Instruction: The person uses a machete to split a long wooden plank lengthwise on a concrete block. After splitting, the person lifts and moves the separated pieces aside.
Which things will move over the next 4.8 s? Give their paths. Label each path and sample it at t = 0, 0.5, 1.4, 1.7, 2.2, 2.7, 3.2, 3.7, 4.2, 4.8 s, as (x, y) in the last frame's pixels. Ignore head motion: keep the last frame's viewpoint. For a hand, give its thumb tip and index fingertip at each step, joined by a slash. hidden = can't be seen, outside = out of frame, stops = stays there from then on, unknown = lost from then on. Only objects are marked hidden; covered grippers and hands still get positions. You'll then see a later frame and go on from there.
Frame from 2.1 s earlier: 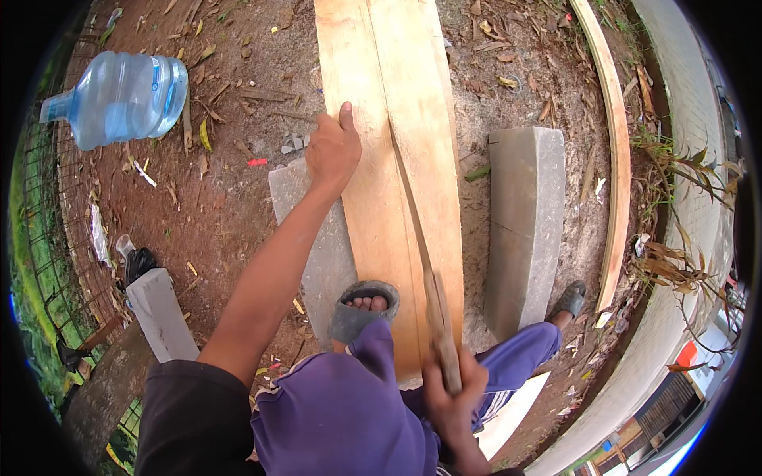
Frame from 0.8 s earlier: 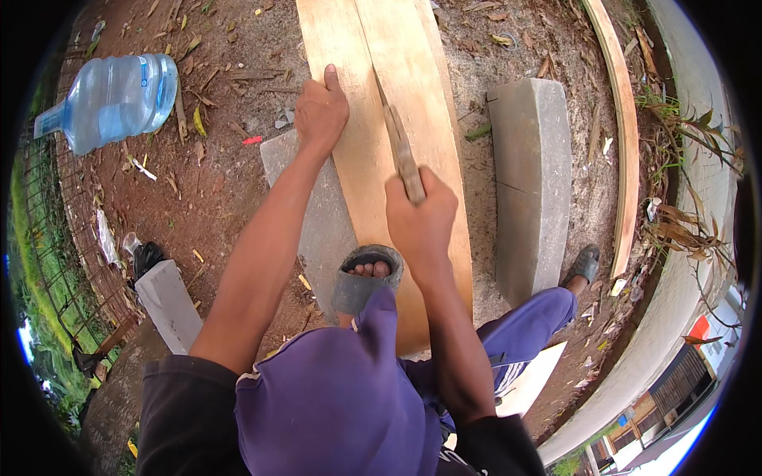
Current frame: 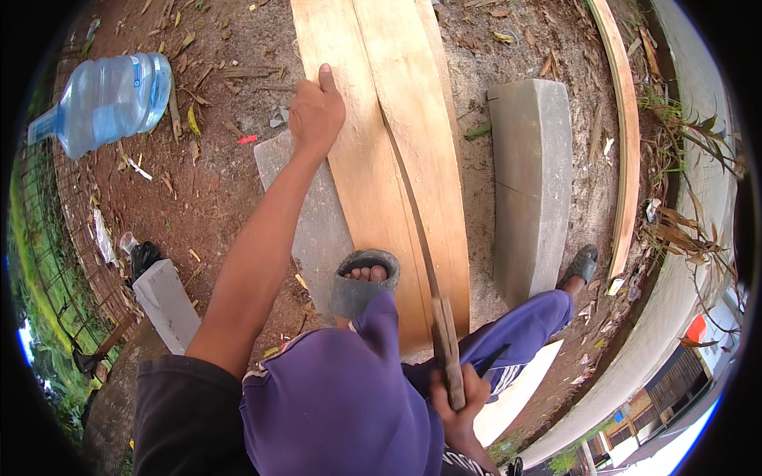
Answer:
hand saw with wooden handle: (435, 288) (435, 304) (421, 252) (406, 198) (414, 210) (421, 244) (424, 258) (424, 270) (414, 226) (414, 226)
long wide wooden plank: (387, 131) (386, 131) (384, 130) (387, 130) (389, 131) (390, 132) (390, 135) (389, 131) (363, 40) (357, 12)
left hand: (327, 70)/(317, 99) (325, 68)/(316, 97) (323, 65)/(311, 91) (328, 66)/(318, 93) (329, 66)/(316, 92) (330, 66)/(317, 91) (329, 66)/(316, 92) (326, 66)/(313, 92) (313, 69)/(316, 89) (309, 57)/(324, 74)
right hand: (432, 375)/(440, 381) (436, 386)/(445, 391) (420, 308)/(430, 323) (409, 257)/(415, 268) (417, 271)/(418, 281) (418, 306)/(422, 314) (423, 319)/(429, 333) (422, 332)/(431, 344) (465, 261)/(481, 252) (444, 254)/(463, 268)

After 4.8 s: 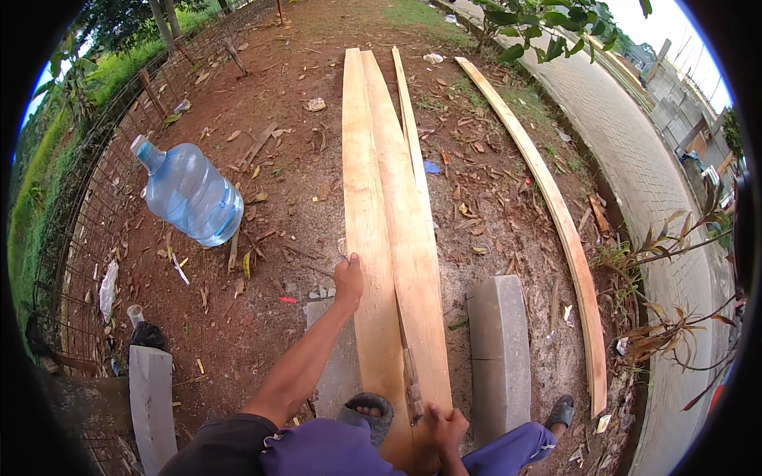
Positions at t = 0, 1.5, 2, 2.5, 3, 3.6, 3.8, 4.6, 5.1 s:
hand saw with wooden handle: (412, 378) (412, 378) (412, 378) (399, 269) (399, 304) (402, 272) (401, 329) (404, 293) (399, 269)
long wide wooden plank: (388, 232) (394, 293) (391, 282) (391, 272) (392, 274) (398, 274) stops
left hand: (353, 255)/(359, 270) (358, 252)/(350, 263) (358, 249)/(349, 257) (364, 254)/(357, 263) (374, 261)/(368, 262) (379, 259)/(375, 259) stops
right hand: (429, 406)/(444, 420) (423, 358)/(436, 362) (420, 335)/(449, 316) (396, 295)/(406, 287) (404, 333)/(409, 319) (403, 300)/(407, 291) (406, 363)/(416, 345) (404, 323)/(406, 335) (400, 298)/(403, 310)

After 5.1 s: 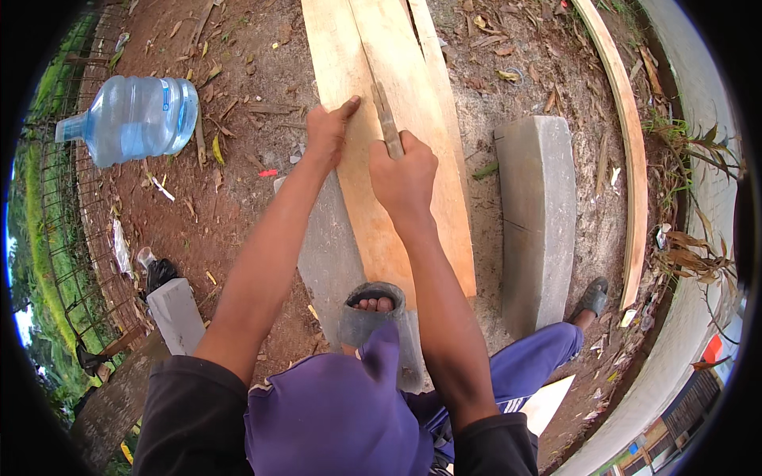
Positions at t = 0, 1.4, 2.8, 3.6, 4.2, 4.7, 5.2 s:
hand saw with wooden handle: (383, 109) (427, 273) (390, 134) (427, 277) (425, 274) (429, 293) (430, 300)
long wide wooden plank: (391, 117) (386, 129) (390, 126) (386, 130) (384, 127) (387, 131) (388, 134)
right hand: (385, 156)/(394, 173) (425, 348)/(434, 356) (389, 181)/(399, 198) (426, 362)/(438, 375) (428, 359)/(437, 371) (433, 380)/(444, 393) (431, 379)/(438, 386)

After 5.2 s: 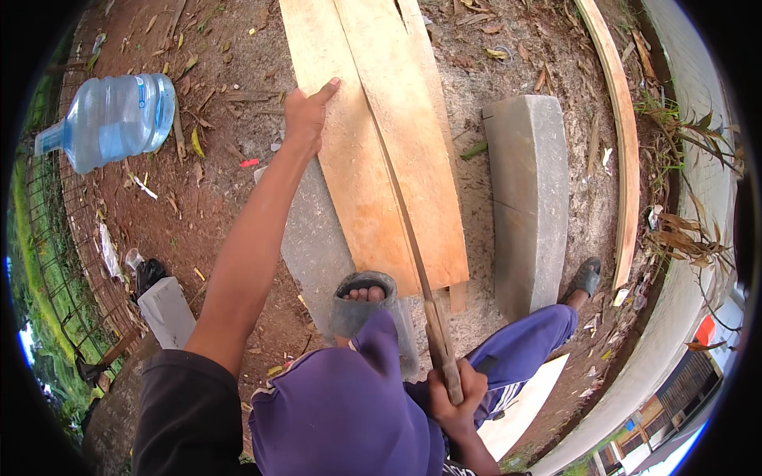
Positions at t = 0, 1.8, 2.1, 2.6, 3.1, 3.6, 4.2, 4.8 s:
hand saw with wooden handle: (425, 283) (417, 238) (386, 135) (390, 130) (400, 184) (421, 240) (416, 226) (403, 181)
right hand: (429, 366)/(437, 373) (426, 322)/(434, 333) (393, 197)/(401, 210) (395, 197)/(402, 209) (414, 255)/(423, 268) (426, 315)/(432, 323) (421, 300)/(428, 310) (410, 262)/(418, 272)

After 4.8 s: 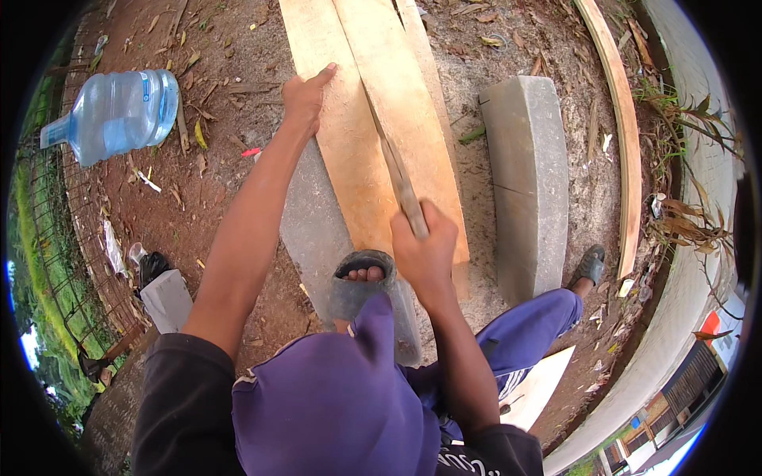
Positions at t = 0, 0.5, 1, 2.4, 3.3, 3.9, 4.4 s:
hand saw with wooden handle: (394, 161) (405, 209) (420, 240) (429, 284) (398, 204) (404, 228) (404, 210)
long wide wooden plank: (374, 98) (367, 103) (369, 106) (371, 111) (369, 118) stops
right hand: (404, 240)/(413, 251) (415, 284)/(422, 291) (423, 312)/(430, 318) (433, 360)/(441, 362) (410, 270)/(420, 280) (409, 284)/(419, 285) (407, 262)/(417, 269)

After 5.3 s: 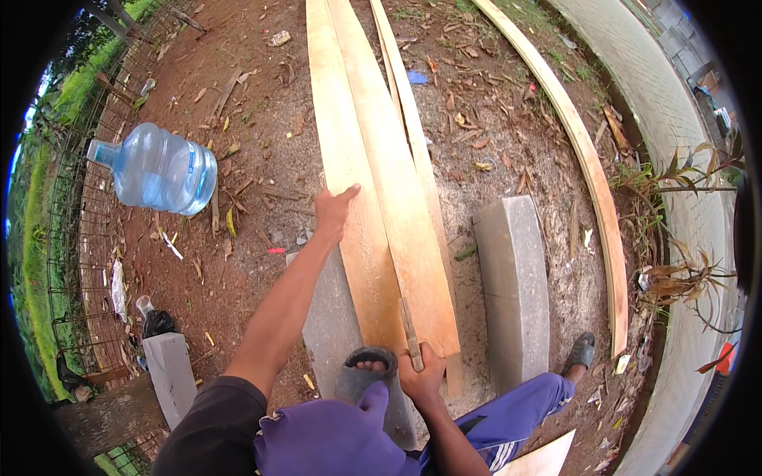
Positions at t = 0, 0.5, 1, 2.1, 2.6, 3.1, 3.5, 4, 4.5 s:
hand saw with wooden handle: (408, 327) (378, 233) (390, 264) (406, 280) (397, 257) (391, 242) (406, 286) (415, 309) (419, 334)
long wide wooden plank: (375, 178) (363, 173) (366, 190) (380, 210) (379, 214) stops
left hand: (358, 187)/(353, 186) (330, 170)/(312, 169) (363, 278)/(343, 253) (372, 276)/(358, 251) stops
right hand: (404, 348)/(411, 358) (380, 266)/(386, 279) (391, 310)/(398, 321) (408, 340)/(417, 349) (402, 311)/(407, 314) (399, 295)/(404, 302) (414, 336)/(420, 343) (425, 368)/(430, 374) (425, 399)/(432, 401)

